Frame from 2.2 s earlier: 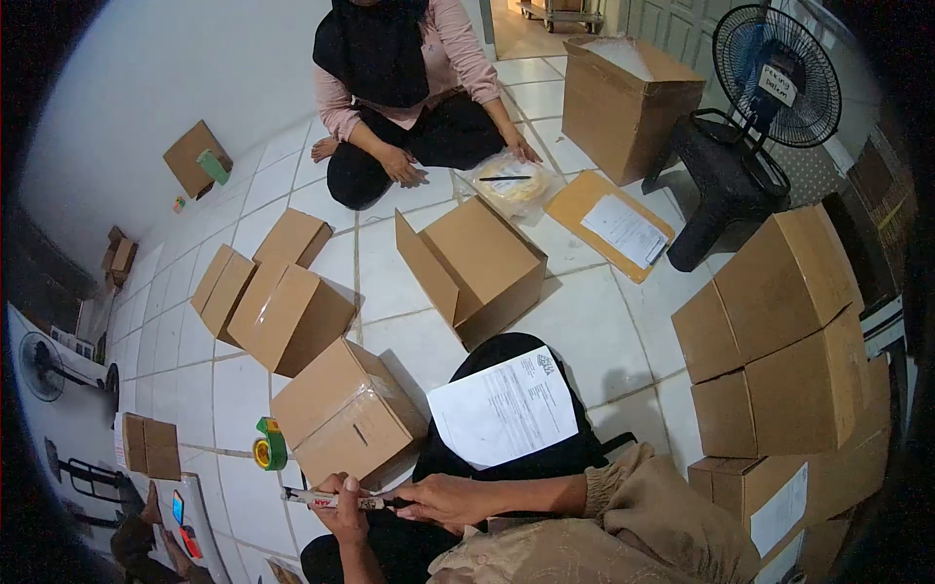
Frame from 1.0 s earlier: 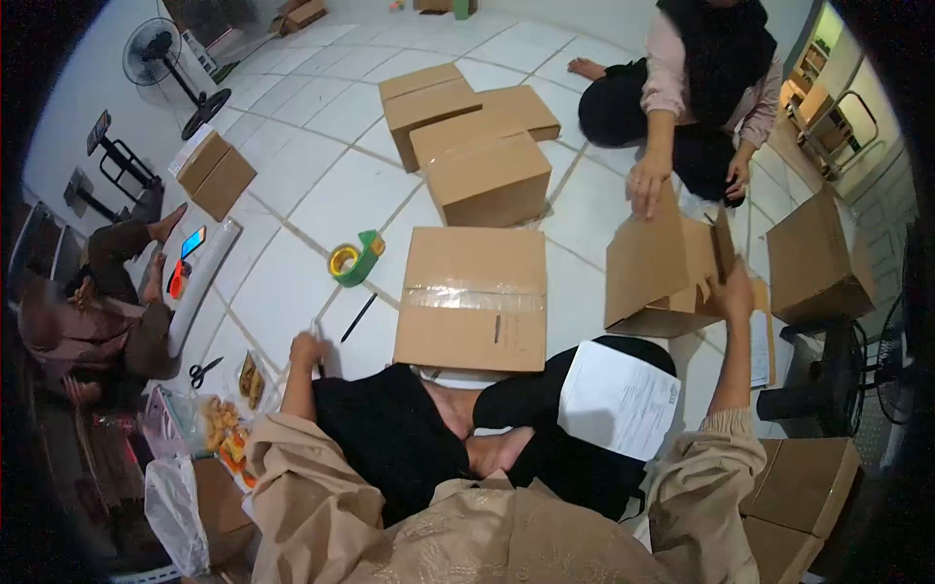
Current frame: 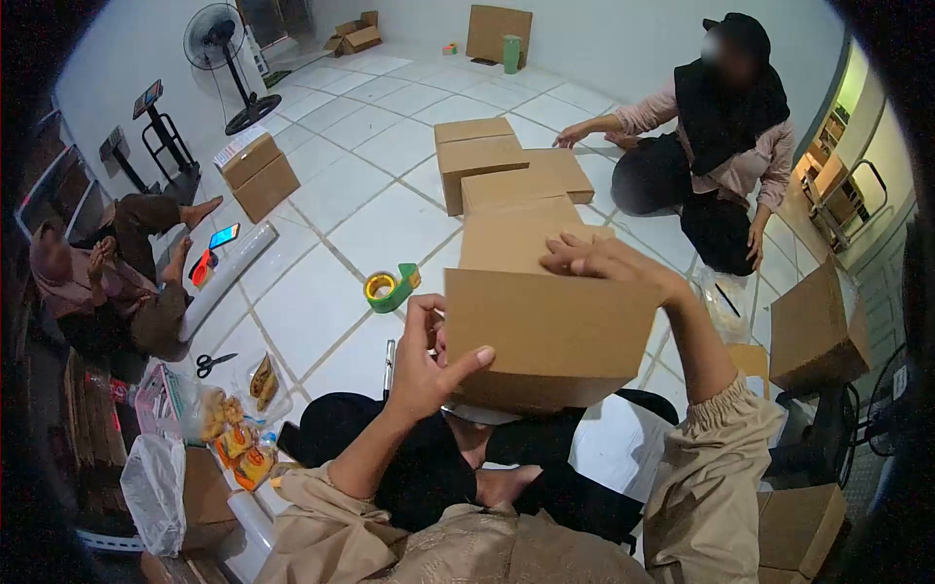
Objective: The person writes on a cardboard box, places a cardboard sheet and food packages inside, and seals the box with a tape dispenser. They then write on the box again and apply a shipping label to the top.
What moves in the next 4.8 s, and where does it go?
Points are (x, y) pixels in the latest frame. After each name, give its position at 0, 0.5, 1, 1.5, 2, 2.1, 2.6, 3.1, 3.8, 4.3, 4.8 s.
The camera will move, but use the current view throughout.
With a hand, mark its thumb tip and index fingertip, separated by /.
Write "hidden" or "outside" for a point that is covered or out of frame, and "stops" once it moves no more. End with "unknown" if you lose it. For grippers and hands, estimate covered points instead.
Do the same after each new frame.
small open cardboard box: (544, 314) (521, 305) (513, 309) (510, 325) (510, 325) (510, 325) (510, 325) (538, 322) (533, 304) (520, 296) (534, 309)
green and yellow tape dispenser: (390, 288) (401, 285) (347, 213) (448, 250) (479, 262) (498, 267) (551, 287) (562, 287) (502, 260) (374, 274) (407, 259)
left hand: (492, 345)/(460, 317) (400, 277)/(385, 257) (338, 211)/(352, 212) (471, 222)/(464, 243) (515, 248)/(480, 261) (538, 256)/(499, 266) (606, 278)/(551, 268) (609, 276)/(565, 274) (528, 244)/(472, 239) (378, 263)/(343, 266) (433, 250)/(389, 238)
right hand: (581, 270)/(556, 254) (538, 310)/(538, 268) (525, 303)/(523, 268) (566, 246)/(535, 245) (585, 263)/(570, 261) (607, 271)/(592, 269) (622, 299)/(610, 309) (638, 333)/(627, 302) (578, 345)/(627, 233) (574, 334)/(615, 229) (510, 354)/(492, 283)

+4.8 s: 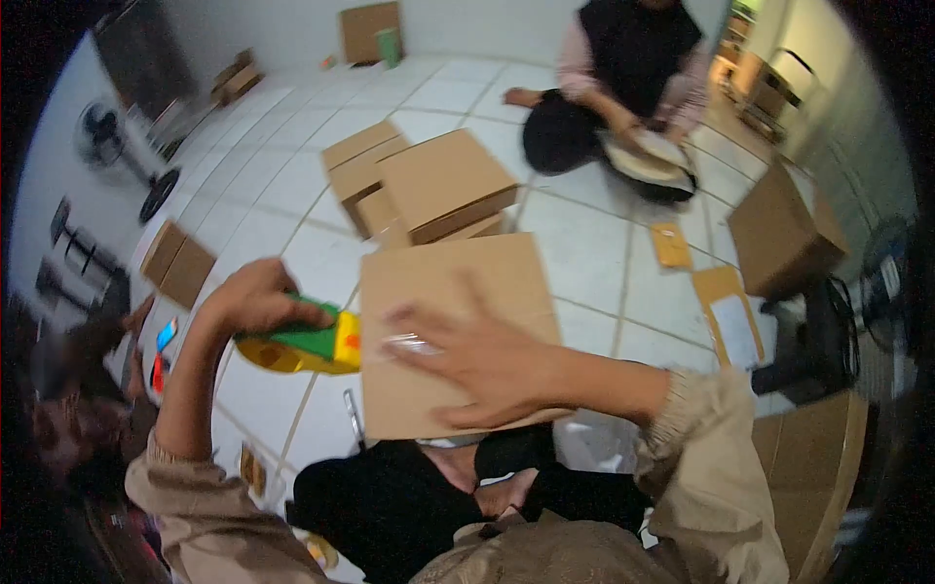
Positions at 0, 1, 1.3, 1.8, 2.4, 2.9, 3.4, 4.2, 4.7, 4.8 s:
small open cardboard box: (460, 336) (464, 340) (553, 290) (641, 293) (621, 299) (627, 297) (628, 293) (628, 297) (648, 296) (648, 296)
green and yellow tape dispenser: (304, 339) (330, 367) stops
bag of yellow food pieces: (671, 245) (671, 245) (671, 245) (671, 245) (671, 245) (671, 245) (671, 245) (619, 308) (643, 304) (643, 304)
left hand: (324, 321)/(280, 321) (315, 325)/(352, 339) (280, 393)/(358, 322) (618, 284)/(596, 277) (556, 288)/(557, 259) (593, 292)/(576, 264) (603, 290)/(601, 260) (601, 314)/(608, 291) (593, 272)/(592, 263) (574, 303)/(571, 294)
right hand: (440, 411)/(394, 341) (562, 336)/(562, 309) (673, 410)/(682, 336) (683, 299)/(681, 295) (670, 333)/(666, 334) (648, 319)/(664, 297) (656, 325)/(671, 296) (642, 330)/(646, 323) (685, 369)/(708, 351) (671, 433)/(707, 419)

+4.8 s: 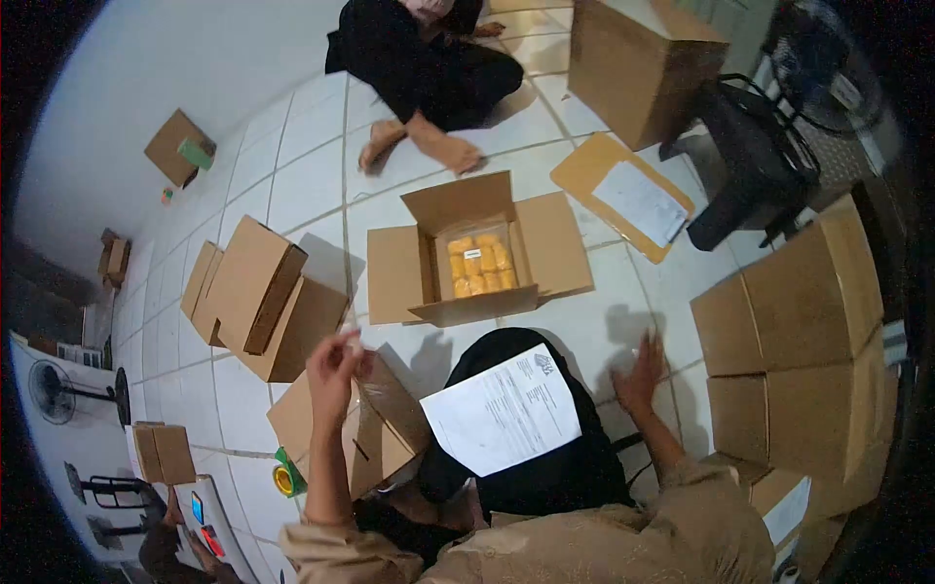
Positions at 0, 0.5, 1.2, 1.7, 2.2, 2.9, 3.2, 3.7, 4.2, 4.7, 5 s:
left hand: (363, 345)/(362, 332) (422, 364)/(426, 354) (687, 443)/(689, 414) unknown
right hand: (610, 364)/(645, 328) (608, 444)/(648, 395) outside (768, 542)/(770, 553) stops

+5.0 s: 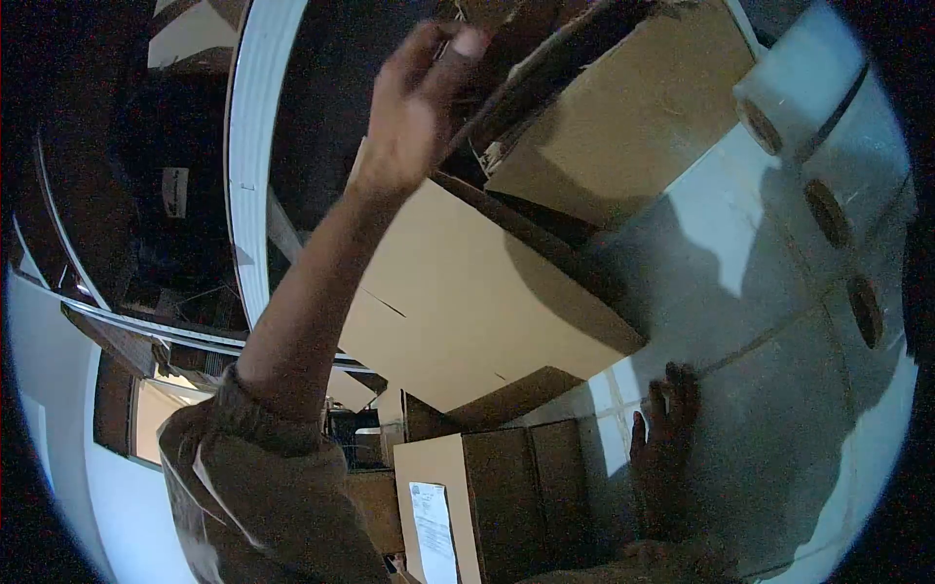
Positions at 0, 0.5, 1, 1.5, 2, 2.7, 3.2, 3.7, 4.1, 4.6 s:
narrow creased cardboard sheet: hidden hidden hidden hidden hidden (200, 447) outside outside outside outside
left hand: (488, 68)/(473, 44) (495, 16)/outside (492, 47)/(499, 19) (353, 51)/(361, 58) outside (187, 529)/(195, 528) outside outside outside outside
right hand: (646, 417)/(656, 385) (646, 417)/(657, 382) (647, 418)/(660, 383) (644, 420)/(660, 386) (653, 416)/(663, 383) (641, 401)/(651, 377) (617, 368)/(640, 334) outside outside outside

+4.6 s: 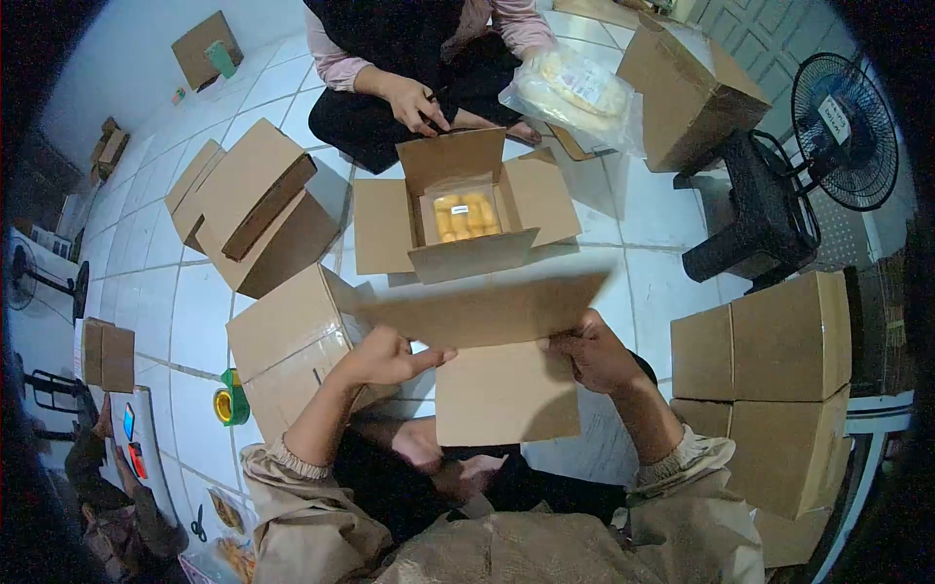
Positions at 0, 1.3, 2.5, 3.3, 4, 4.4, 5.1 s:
narrow creased cardboard sheet: (504, 347) (475, 239) (479, 230) (473, 231) (473, 224) hidden hidden
left hand: (447, 370)/(460, 343) (455, 191)/(442, 195) (468, 213)/(454, 189) (464, 229)/(440, 197) (451, 238)/(441, 215) (434, 334)/(425, 303) (415, 271)/(411, 247)
right hand: (544, 355)/(524, 326) (501, 280)/(493, 267) (476, 290)/(479, 260) (476, 287)/(481, 262) (471, 289)/(479, 265) (468, 286)/(478, 266) (471, 288)/(497, 289)

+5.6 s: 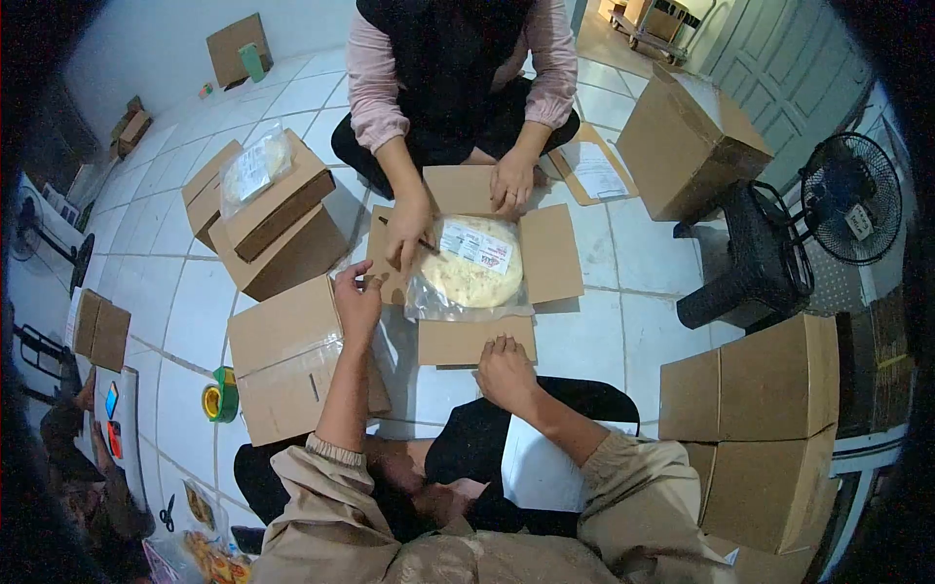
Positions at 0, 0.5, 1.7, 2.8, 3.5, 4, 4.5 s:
left hand: (379, 279)/(369, 264) (399, 294)/(393, 282) (404, 302)/(405, 297) (436, 289)/(426, 250) (209, 450)/(218, 401) (214, 442)/(224, 397) (215, 440)/(226, 396)
right hand: (487, 366)/(494, 351) (491, 361)/(496, 347) (489, 362)/(496, 349) (482, 358)/(473, 332) (473, 361)/(466, 345) stops

